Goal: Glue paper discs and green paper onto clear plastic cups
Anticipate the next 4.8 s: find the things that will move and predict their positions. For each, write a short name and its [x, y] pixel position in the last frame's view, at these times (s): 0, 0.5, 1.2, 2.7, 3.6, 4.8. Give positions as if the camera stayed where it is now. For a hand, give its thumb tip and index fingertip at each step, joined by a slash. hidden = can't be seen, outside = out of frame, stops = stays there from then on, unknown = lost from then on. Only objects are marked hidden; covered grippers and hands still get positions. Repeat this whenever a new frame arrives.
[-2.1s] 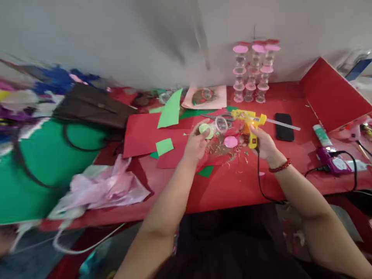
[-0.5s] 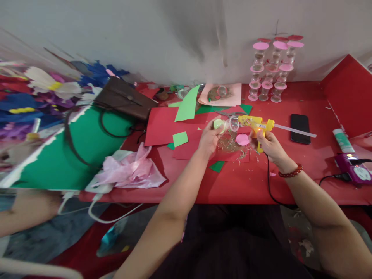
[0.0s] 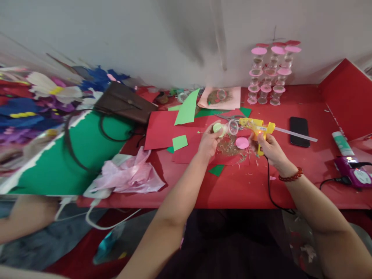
right hand: [258, 130]/[250, 142] [258, 130]/[251, 141] [258, 132]/[249, 142] [256, 135]/[249, 145] [251, 137]/[249, 147] [251, 137]/[252, 149]

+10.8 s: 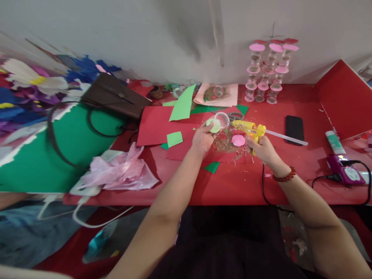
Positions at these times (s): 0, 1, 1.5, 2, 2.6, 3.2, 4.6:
right hand: [243, 135]/[249, 149] [242, 134]/[249, 148] [242, 135]/[249, 149] [241, 137]/[248, 150] [239, 138]/[247, 149] stops

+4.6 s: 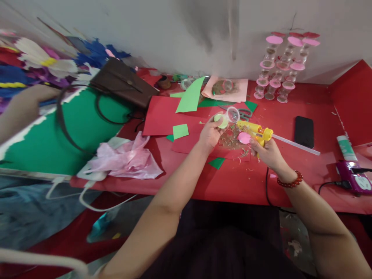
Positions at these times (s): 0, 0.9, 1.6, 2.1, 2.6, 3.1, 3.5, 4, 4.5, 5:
clear plastic cup with green paper disc: [227, 118] [231, 122] [233, 124] [232, 124] [232, 124] [232, 123] stops
left hand: [223, 117]/[220, 111] [228, 122]/[226, 115] [230, 123]/[227, 117] [230, 123]/[228, 118] [230, 123]/[227, 118] [230, 123]/[227, 118] [229, 123]/[227, 117] stops
right hand: [246, 138]/[249, 147] [248, 137]/[253, 147] [257, 132]/[256, 145] [256, 132]/[257, 148] [255, 133]/[256, 149] [254, 133]/[256, 150] [252, 134]/[254, 149] [249, 136]/[253, 149] [249, 136]/[252, 146] [247, 138]/[251, 146]

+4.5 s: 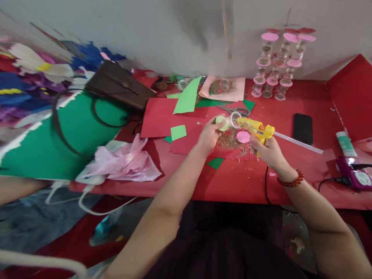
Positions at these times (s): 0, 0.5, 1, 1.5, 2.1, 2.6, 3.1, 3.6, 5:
clear plastic cup with green paper disc: [228, 121] [228, 120] [226, 118] [226, 118] [226, 118] [225, 117] [225, 118] [226, 119] [163, 88]
left hand: [226, 120]/[223, 116] [225, 120]/[223, 115] [222, 118]/[219, 116] [223, 118]/[219, 116] [222, 118]/[219, 115] [221, 117]/[217, 110] [222, 118]/[218, 111] [223, 119]/[219, 112] [153, 91]/[159, 87]
right hand: [247, 135]/[250, 145] [245, 137]/[249, 145] [244, 137]/[245, 142] [243, 137]/[248, 144] [243, 138]/[252, 150] [243, 139]/[252, 149] [247, 135]/[252, 147] [244, 138]/[250, 149] [216, 135]/[211, 132]

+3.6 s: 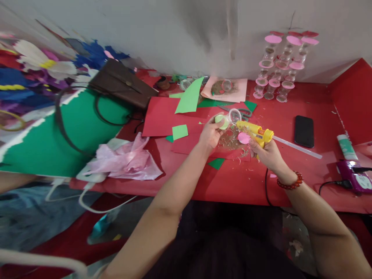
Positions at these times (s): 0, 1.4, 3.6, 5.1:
clear plastic cup with green paper disc: [228, 119] [167, 88] [196, 109] [201, 113]
left hand: [225, 119]/[221, 113] [157, 90]/[162, 87] [193, 110]/[200, 103] [198, 114]/[204, 109]
right hand: [246, 139]/[252, 150] [218, 135]/[212, 133] unknown

